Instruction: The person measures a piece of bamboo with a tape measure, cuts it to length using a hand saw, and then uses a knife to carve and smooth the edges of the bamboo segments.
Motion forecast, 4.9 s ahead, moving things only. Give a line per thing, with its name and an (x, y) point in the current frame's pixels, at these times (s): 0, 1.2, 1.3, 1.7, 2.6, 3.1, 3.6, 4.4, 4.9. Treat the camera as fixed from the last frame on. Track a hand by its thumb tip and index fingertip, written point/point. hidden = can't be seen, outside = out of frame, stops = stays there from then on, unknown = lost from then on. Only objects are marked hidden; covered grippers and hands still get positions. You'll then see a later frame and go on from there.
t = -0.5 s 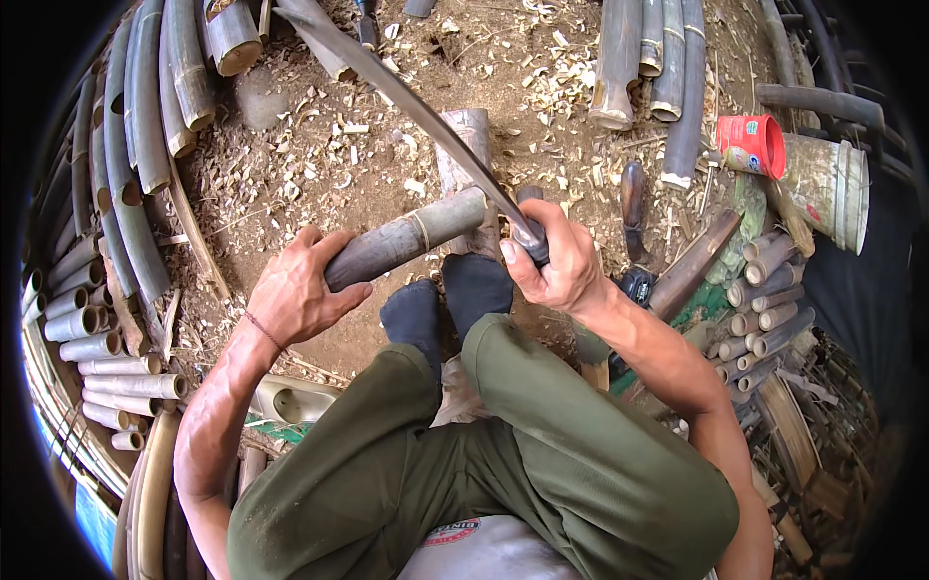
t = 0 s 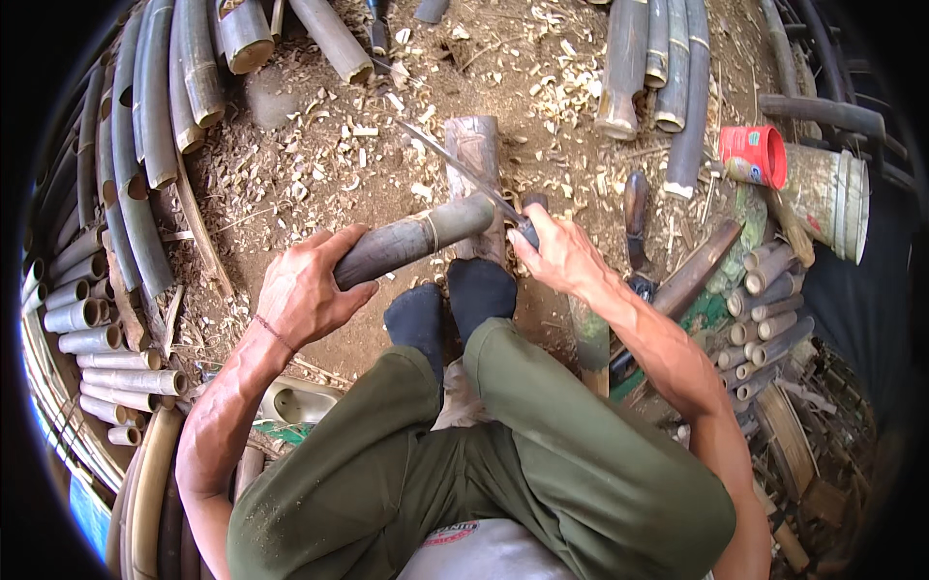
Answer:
short dark bamboo segment: (415, 239) (420, 242) (418, 248) (461, 268) (473, 276) (472, 285) stops
long machete knife with dark handle: (472, 175) (480, 177) (479, 176) (404, 283) (428, 287) (418, 288) (407, 305) (423, 299) (412, 321)
left hand: (363, 290)/(357, 229) (371, 303)/(362, 242) (377, 313)/(358, 259) (476, 361)/(442, 295) (490, 361)/(457, 306) (464, 355)/(472, 324) (423, 312)/(479, 317) (428, 298)/(477, 307) (427, 298)/(478, 313)
right hand: (513, 236)/(529, 221) (515, 235)/(529, 218) (519, 241)/(534, 226) (492, 295)/(506, 278) (506, 293)/(519, 281) (500, 302)/(513, 287) stops

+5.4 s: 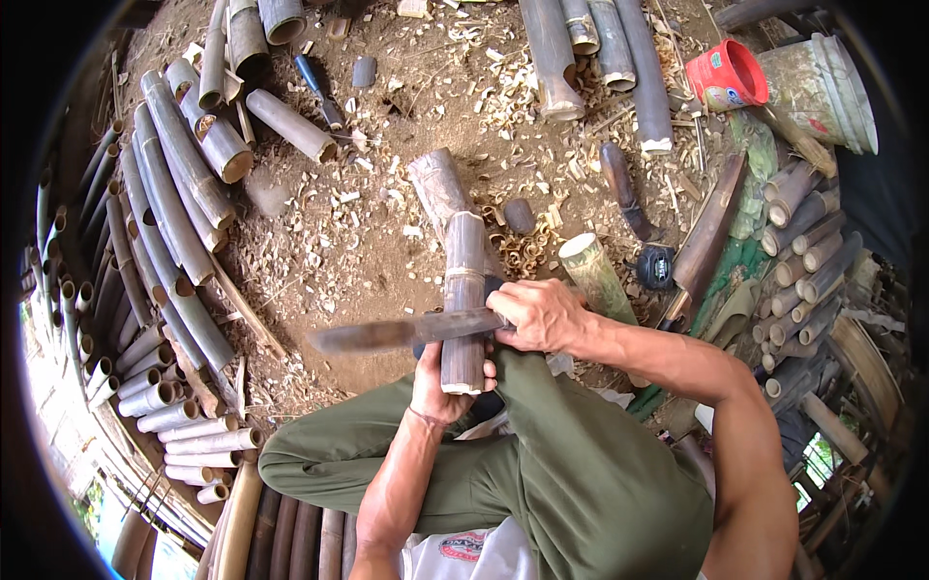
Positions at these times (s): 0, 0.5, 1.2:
long machete knife with dark handle: (421, 329) (424, 326) (450, 250)
right hand: (498, 309)/(506, 292) (506, 304)/(513, 291) (508, 283)/(518, 271)

